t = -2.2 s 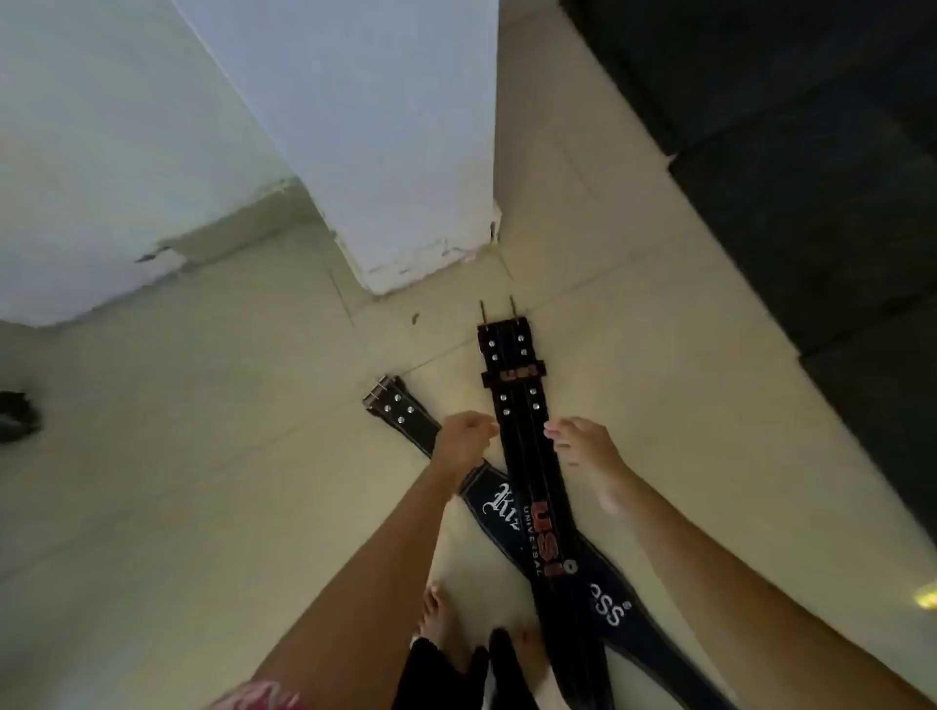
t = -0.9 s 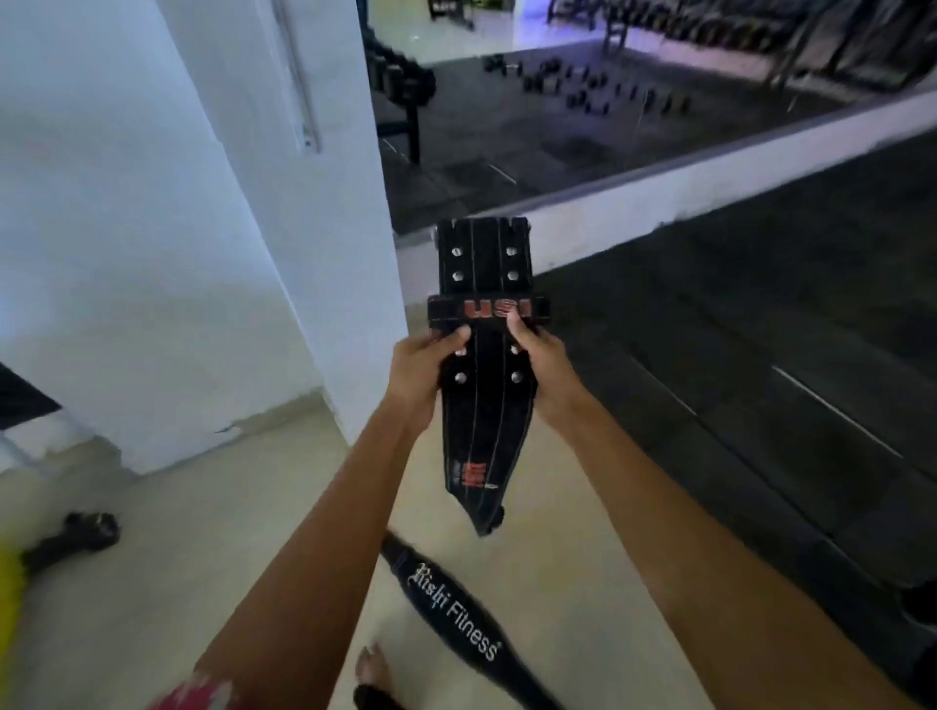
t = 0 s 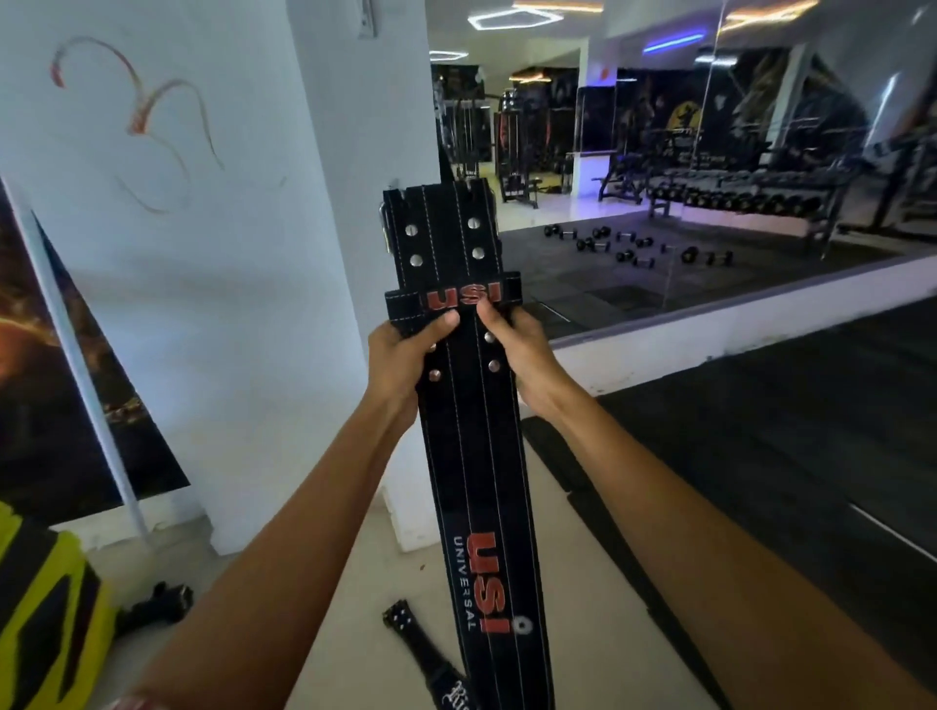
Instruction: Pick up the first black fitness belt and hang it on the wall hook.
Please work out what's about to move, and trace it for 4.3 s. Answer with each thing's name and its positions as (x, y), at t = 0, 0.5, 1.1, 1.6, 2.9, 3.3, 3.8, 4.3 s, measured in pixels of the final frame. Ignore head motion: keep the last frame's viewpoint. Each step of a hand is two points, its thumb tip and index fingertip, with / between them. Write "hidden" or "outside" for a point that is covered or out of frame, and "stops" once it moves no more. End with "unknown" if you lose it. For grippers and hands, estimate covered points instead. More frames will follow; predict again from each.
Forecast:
black belt with red USI logo: (486, 545) (499, 486) (479, 419) (469, 453) (480, 498) (503, 520) (478, 493) (481, 482)
left hand: (456, 317)/(454, 305) (473, 291)/(471, 282) (441, 291)/(440, 284) (450, 414)/(445, 412) (402, 241)/(418, 255) (422, 278)/(418, 272) (445, 281)/(448, 272) (403, 265)/(414, 247)
right hand: (476, 303)/(465, 302) (490, 352)/(484, 349) (456, 254)/(453, 260) (445, 243)/(445, 249) (461, 284)/(451, 278) (462, 282)/(448, 288) (475, 244)/(452, 276) (445, 258)/(439, 238)

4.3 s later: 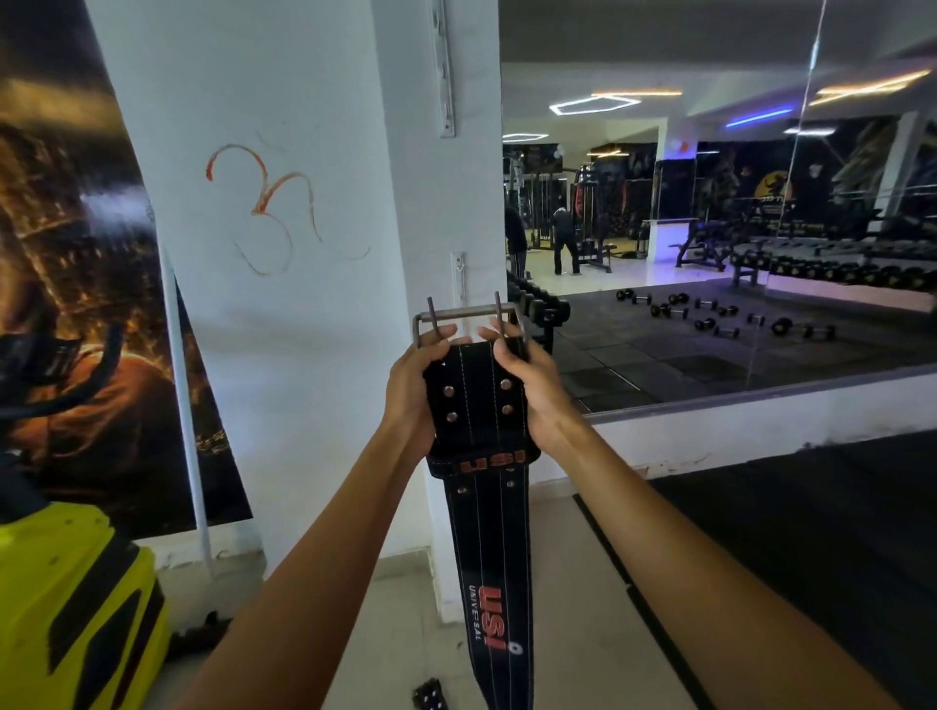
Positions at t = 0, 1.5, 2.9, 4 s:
black belt with red USI logo: (492, 583) (490, 591) (452, 276) (456, 241)
left hand: (448, 346)/(460, 330) (434, 321)/(457, 347) (411, 78)/(420, 102) (437, 108)/(436, 100)
right hand: (488, 341)/(483, 322) (513, 301)/(505, 340) (472, 73)/(467, 100) (455, 88)/(457, 87)

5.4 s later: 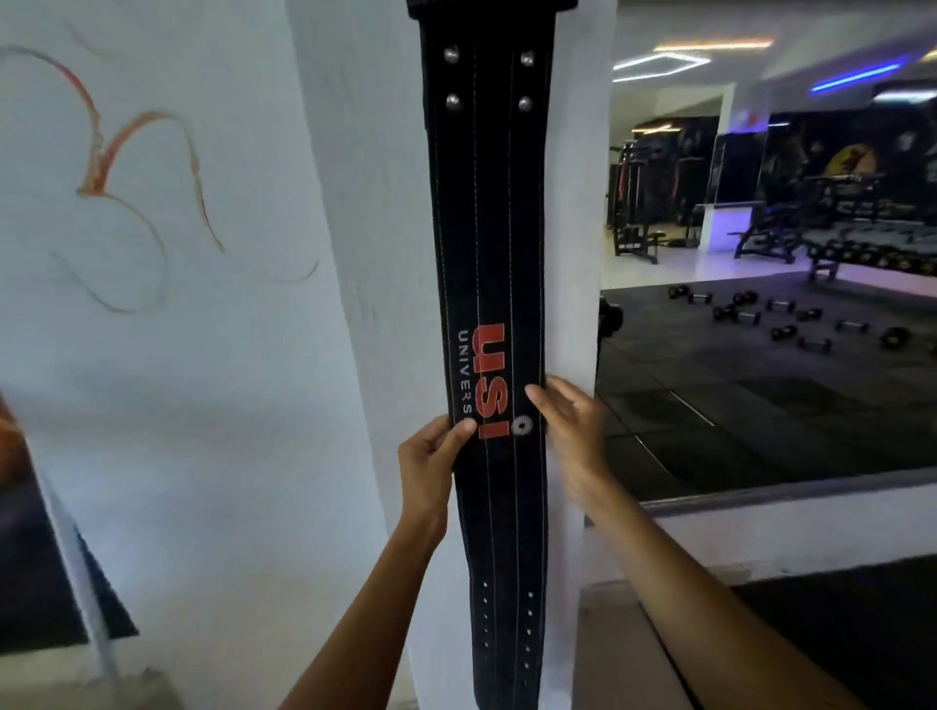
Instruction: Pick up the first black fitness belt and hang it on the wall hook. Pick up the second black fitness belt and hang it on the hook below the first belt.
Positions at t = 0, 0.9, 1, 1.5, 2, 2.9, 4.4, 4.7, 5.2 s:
left hand: (472, 424)/(483, 420) outside/(470, 660) outside outside outside outside unknown
right hand: (525, 389)/(521, 379) (539, 665)/(546, 684) outside outside outside outside unknown

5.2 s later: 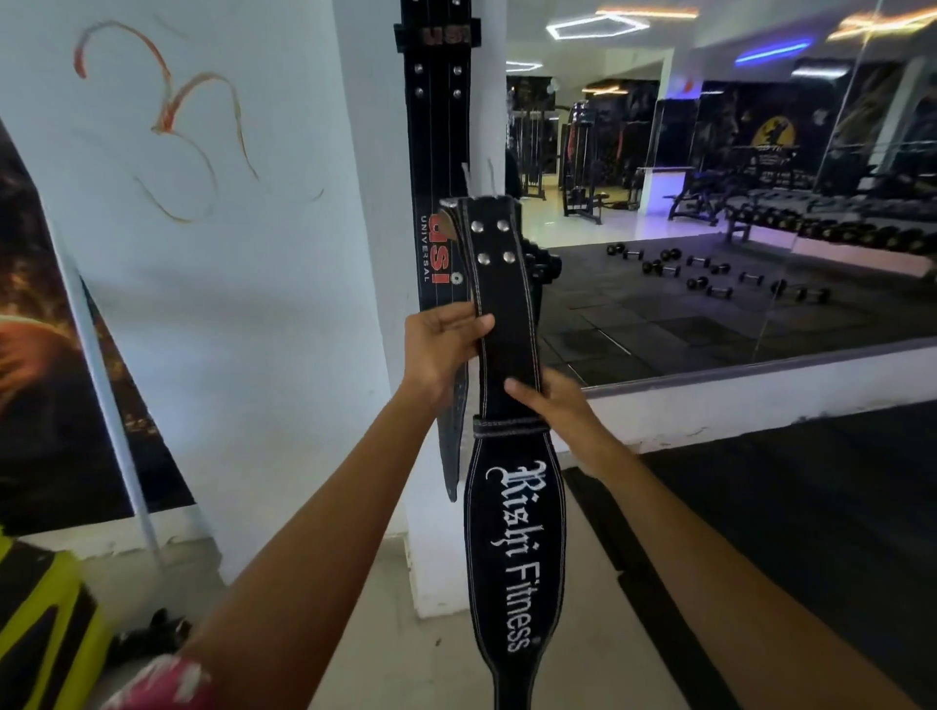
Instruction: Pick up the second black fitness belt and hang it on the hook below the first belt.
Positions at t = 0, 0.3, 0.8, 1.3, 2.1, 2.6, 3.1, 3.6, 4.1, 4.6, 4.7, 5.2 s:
black Rishi Fitness belt: (515, 545) (533, 535) (526, 515) (515, 508) (503, 513) (471, 581) (507, 601) (512, 600) (494, 593) (468, 584) (468, 584) (469, 489)
left hand: (491, 330)/(495, 318) (490, 391)/(502, 396) (499, 463)/(498, 456) (513, 359)/(505, 339) (492, 353)/(493, 342) (476, 360)/(471, 335) (453, 315)/(472, 332) (474, 306)/(493, 343) (463, 304)/(480, 328) (439, 281)/(465, 309) (442, 280)/(465, 309) (416, 202)/(417, 229)
right hand: (509, 381)/(503, 367) (520, 368)/(515, 358) (524, 358)/(518, 352) (522, 328)/(503, 332) (544, 441)/(526, 444) (491, 370)/(484, 350) (499, 319)/(486, 326) (504, 312)/(492, 323) (493, 317)/(482, 327) (468, 286)/(459, 314) (474, 290)/(461, 310) (472, 204)/(455, 232)

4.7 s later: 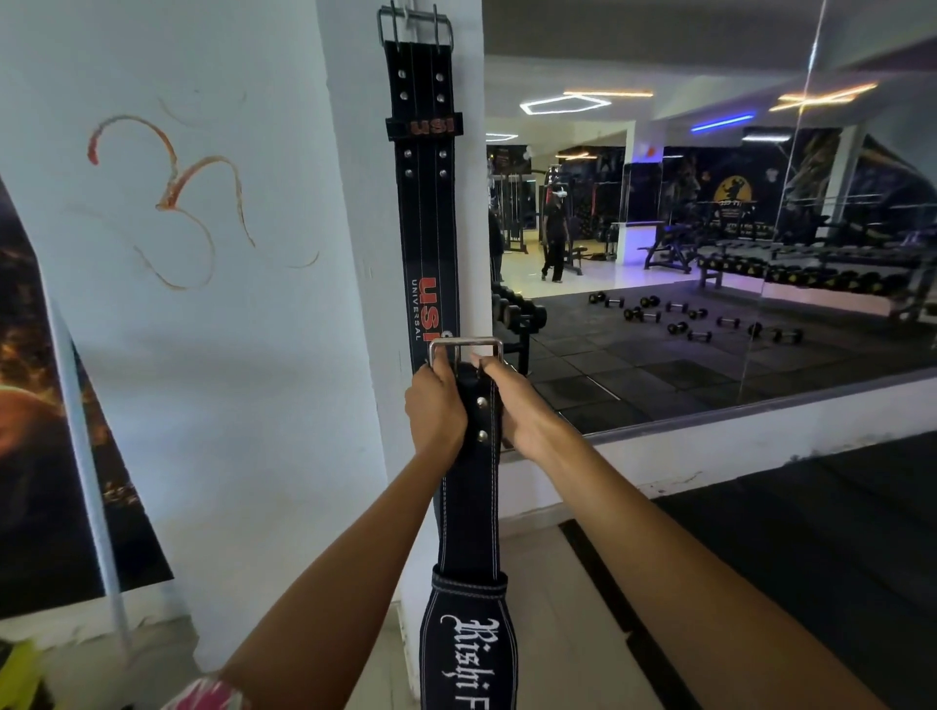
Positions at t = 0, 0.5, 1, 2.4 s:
black Rishi Fitness belt: (470, 656) (474, 564) (432, 281) (413, 159)
left hand: (434, 345)/(457, 371) (409, 276)/(410, 298) (385, 57)/(413, 106) outside
right hand: (465, 354)/(453, 371) (460, 276)/(445, 300) (444, 51)/(435, 111) outside

